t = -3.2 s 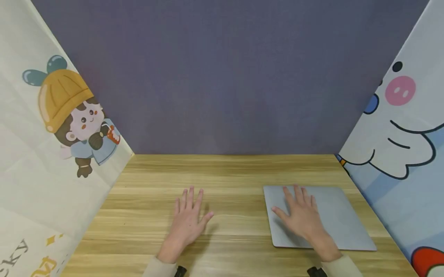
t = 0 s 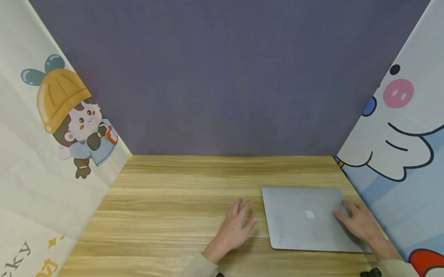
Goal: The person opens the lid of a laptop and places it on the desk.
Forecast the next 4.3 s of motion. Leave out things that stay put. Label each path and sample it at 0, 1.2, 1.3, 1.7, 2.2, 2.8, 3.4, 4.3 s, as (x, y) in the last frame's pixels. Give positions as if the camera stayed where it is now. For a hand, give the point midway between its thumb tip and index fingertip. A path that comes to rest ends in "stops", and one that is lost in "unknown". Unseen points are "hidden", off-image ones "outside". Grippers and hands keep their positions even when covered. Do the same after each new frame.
silver laptop: (312, 219) (312, 219) (312, 219) (312, 219) (312, 219) (312, 219) (308, 218) (293, 216)
left hand: (255, 211) (266, 209) (267, 208) (271, 207) (274, 207) (278, 213) (274, 214) (260, 211)
right hand: (345, 206) (344, 211) (344, 211) (344, 210) (343, 210) (343, 212) (339, 213) (325, 213)

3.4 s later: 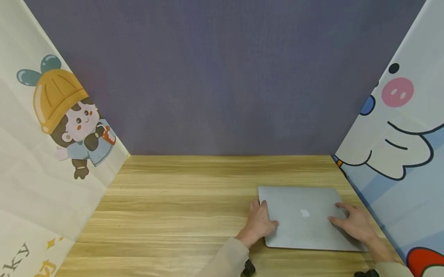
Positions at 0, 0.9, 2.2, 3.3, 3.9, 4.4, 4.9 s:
silver laptop: (307, 218) (292, 216) (267, 214) (248, 214) (238, 214) (244, 196) (245, 198)
left hand: (273, 213) (258, 211) (235, 209) (217, 210) (207, 211) (216, 196) (218, 198)
right hand: (338, 212) (324, 213) (299, 212) (280, 213) (270, 213) (274, 191) (275, 193)

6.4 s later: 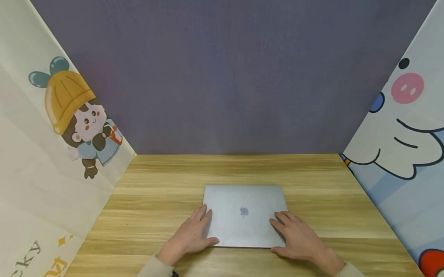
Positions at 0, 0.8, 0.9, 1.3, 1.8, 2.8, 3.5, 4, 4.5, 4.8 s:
right hand: (273, 237) (268, 233) (268, 233) (268, 233) (268, 232) (270, 232) (271, 229) (270, 224) (271, 220) (272, 218)

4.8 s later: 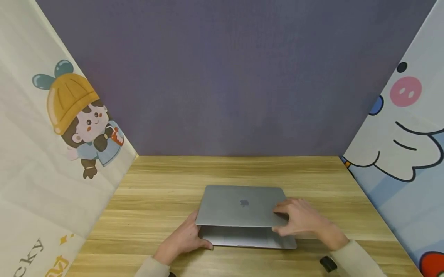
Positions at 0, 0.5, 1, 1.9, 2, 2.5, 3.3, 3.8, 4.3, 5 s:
silver laptop: (245, 215) (245, 215) (245, 215) (251, 204) (251, 204) (247, 210) (246, 206) (246, 202) (246, 199) (246, 196)
right hand: (276, 223) (277, 218) (279, 209) (285, 185) (285, 183) (281, 183) (279, 171) (277, 163) (275, 154) (272, 146)

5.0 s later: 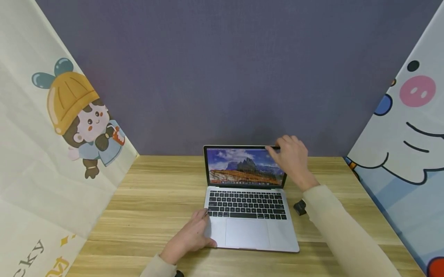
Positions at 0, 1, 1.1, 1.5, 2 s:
right hand: (274, 148) (271, 141) stops

